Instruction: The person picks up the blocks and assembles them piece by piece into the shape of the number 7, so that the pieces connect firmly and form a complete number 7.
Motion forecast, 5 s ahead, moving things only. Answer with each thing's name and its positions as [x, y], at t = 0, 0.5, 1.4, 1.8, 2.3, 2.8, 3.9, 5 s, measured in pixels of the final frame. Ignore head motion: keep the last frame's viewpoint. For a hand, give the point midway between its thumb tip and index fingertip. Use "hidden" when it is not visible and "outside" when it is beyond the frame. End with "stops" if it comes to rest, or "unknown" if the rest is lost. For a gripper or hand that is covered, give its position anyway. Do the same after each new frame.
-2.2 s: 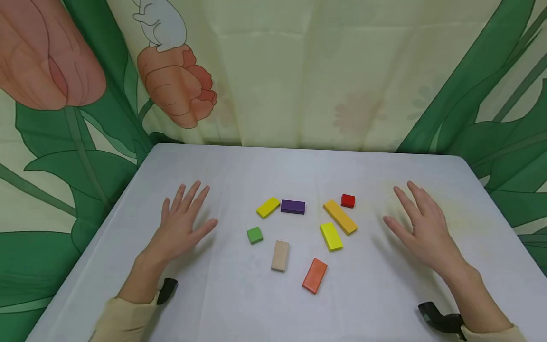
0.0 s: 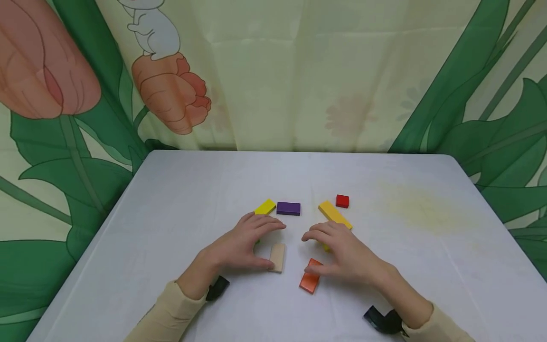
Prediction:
natural wood block: [277, 256] [278, 257] [277, 257] [277, 257] [284, 260] [289, 261] [293, 261] [295, 260]
red-orange block: [311, 276] [313, 275] [311, 264] [308, 250] [304, 238] [302, 232] stops
left hand: [282, 248] [281, 258] [281, 261] [282, 261] [288, 263] [292, 265] stops
right hand: [308, 256] [308, 281] [310, 269] [309, 255] [304, 242] [302, 235] [303, 230] [301, 230]

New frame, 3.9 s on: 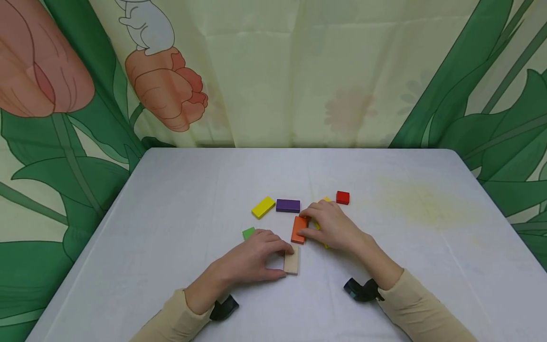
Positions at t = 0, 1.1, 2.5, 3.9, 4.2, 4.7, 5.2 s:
yellow block: [325, 231] [325, 231] [325, 231] [323, 224] [321, 219] [312, 208] [306, 203]
purple block: [288, 205] [288, 205] [289, 206] [260, 202] [246, 203] [243, 198] [245, 196]
yellow block: [263, 207] [263, 207] hidden [245, 217] [232, 216] [227, 217] [226, 215]
left hand: [292, 266] [296, 264] [292, 210] [260, 206] [247, 205] [244, 201] [262, 214]
right hand: [302, 227] [301, 228] [321, 229] [323, 225] [320, 218] [311, 208] [304, 206]

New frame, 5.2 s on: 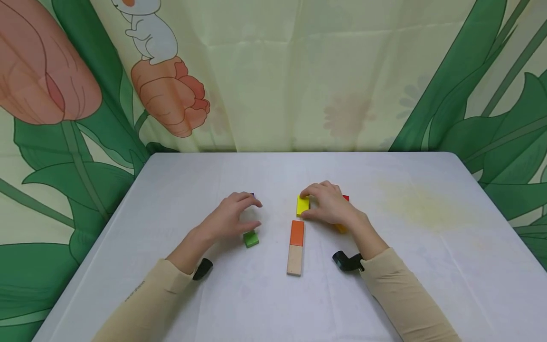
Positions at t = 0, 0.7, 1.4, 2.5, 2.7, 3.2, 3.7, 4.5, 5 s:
left hand: [262, 217] [293, 254] [297, 257] [298, 264] stops

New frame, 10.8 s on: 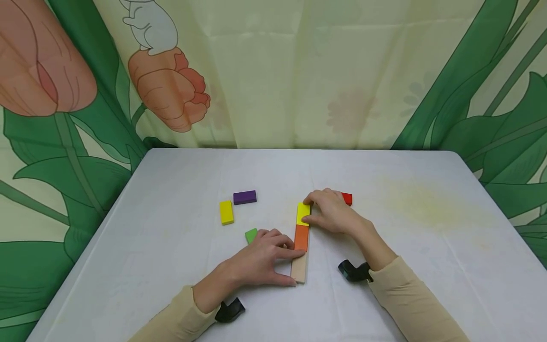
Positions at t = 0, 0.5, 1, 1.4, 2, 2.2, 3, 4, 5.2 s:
long amber block: hidden [339, 217] [338, 214] [327, 210] [318, 201] [317, 198] [312, 191] [303, 187] [303, 189]
right hand: [307, 214] [327, 203] [338, 210] [327, 204] [318, 195] [317, 192] [314, 185] [306, 180] [306, 184]

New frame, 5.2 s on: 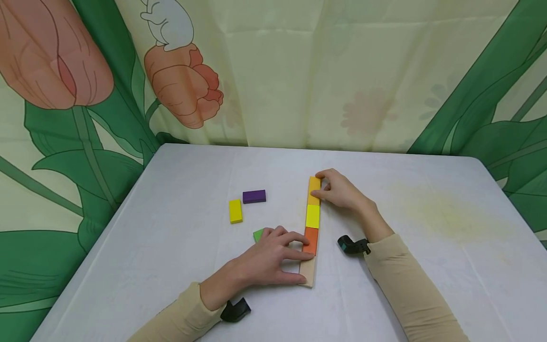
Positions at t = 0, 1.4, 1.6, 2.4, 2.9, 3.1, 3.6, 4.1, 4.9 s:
small red block: hidden hidden hidden hidden [357, 203] [355, 202] [354, 199] [343, 187] [324, 176]
left hand: [314, 271] [314, 271] [314, 272] [314, 274] [313, 273] [313, 272] [313, 269] [302, 256] [262, 200]
right hand: [318, 185] [320, 185] [319, 188] [329, 184] [353, 191] [358, 198] [359, 199] [347, 188] [328, 175]

